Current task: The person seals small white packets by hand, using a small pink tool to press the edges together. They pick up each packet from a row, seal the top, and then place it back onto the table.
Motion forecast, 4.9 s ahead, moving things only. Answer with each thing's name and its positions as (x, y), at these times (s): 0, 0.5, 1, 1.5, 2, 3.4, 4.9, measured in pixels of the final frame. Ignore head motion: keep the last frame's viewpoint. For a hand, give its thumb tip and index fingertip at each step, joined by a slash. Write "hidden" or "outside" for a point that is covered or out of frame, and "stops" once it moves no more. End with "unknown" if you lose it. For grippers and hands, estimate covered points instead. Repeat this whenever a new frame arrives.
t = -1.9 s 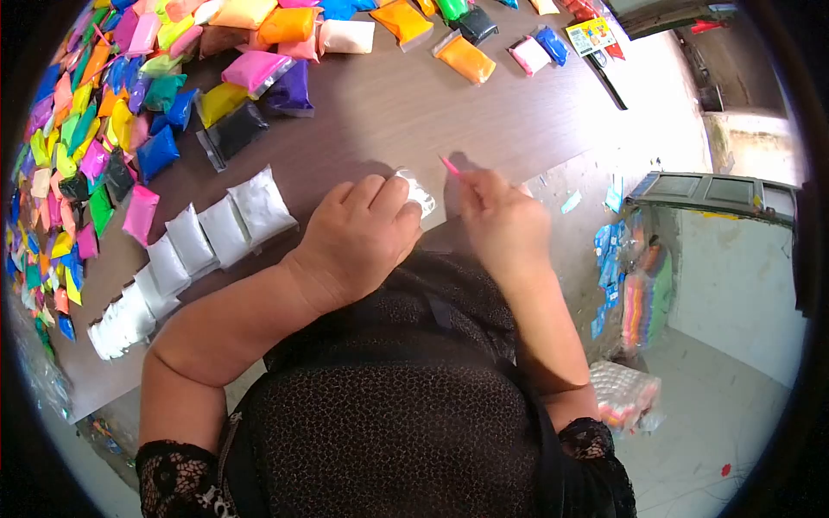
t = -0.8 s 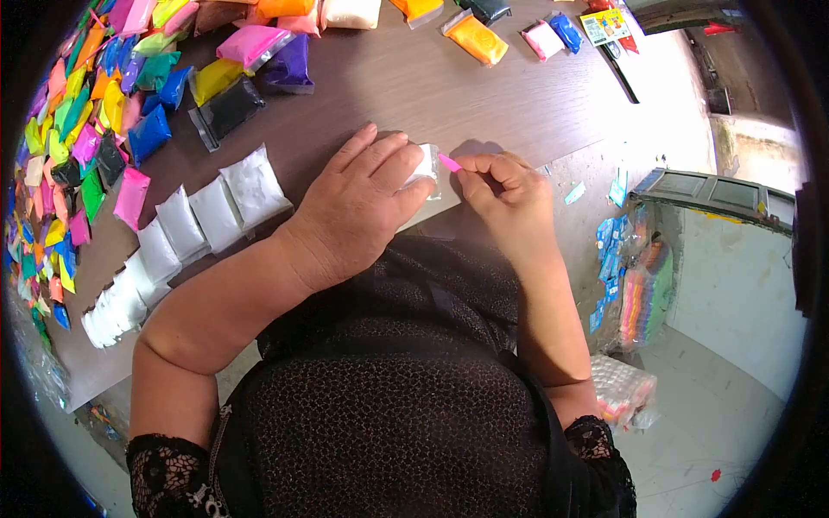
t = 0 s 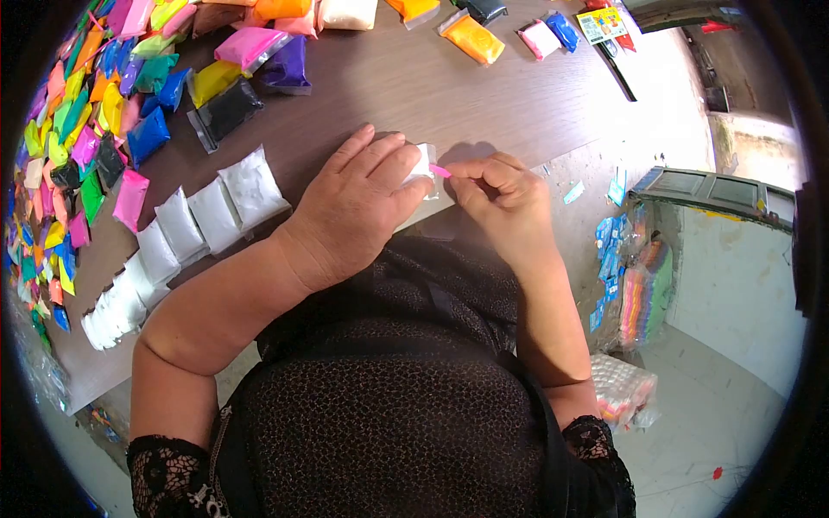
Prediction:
small pink tool: (440, 171) (448, 167) (445, 172) (440, 170) (438, 174) (469, 163) (447, 188)
right hand: (457, 183)/(455, 172) (461, 181)/(460, 169) (462, 184)/(459, 173) (469, 176)/(461, 162) (469, 184)/(461, 172) (484, 179)/(487, 170) (461, 196)/(458, 192)

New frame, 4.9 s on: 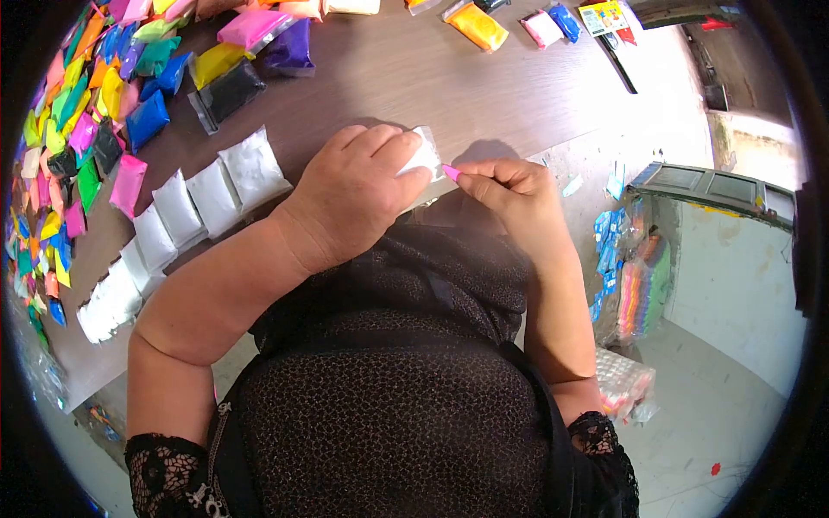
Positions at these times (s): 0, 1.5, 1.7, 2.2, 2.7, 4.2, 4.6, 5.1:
small pink tool: (451, 172) (451, 173) (452, 172) (453, 173) (448, 175) (441, 147) stops
right hand: (466, 179)/(462, 176) (464, 178)/(461, 176) (464, 179)/(462, 174) (462, 184)/(456, 176) (464, 185)/(461, 175) (450, 159)/(448, 147) stops

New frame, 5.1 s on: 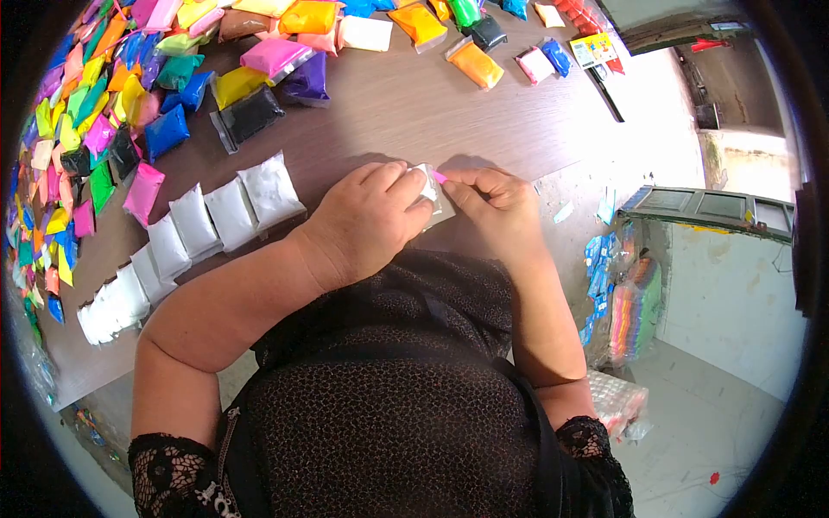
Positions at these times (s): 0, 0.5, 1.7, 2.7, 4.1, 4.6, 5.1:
small pink tool: (440, 177) (438, 182) (441, 189) (439, 201) (439, 193) (440, 199) (437, 191)
right hand: (447, 189)/(446, 178) (454, 185)/(448, 181) (463, 194)/(458, 185) (455, 207)/(458, 199) (453, 203)/(458, 198) stops

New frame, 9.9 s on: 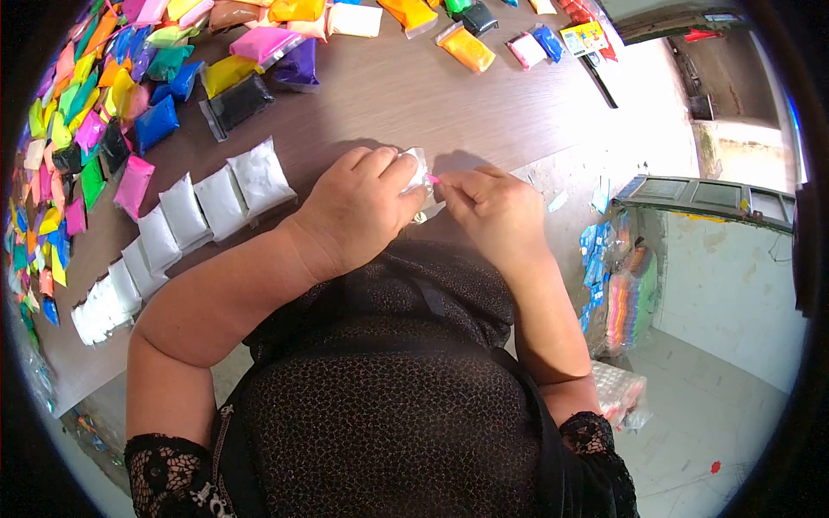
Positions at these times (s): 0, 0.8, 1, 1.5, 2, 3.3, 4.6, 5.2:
right hand: (445, 191)/(448, 185) (439, 191)/(447, 189) (436, 192)/(447, 196) (435, 190)/(444, 195) (438, 191)/(449, 196) (440, 180)/(445, 178) (451, 171)/(438, 161) (445, 175)/(442, 167)

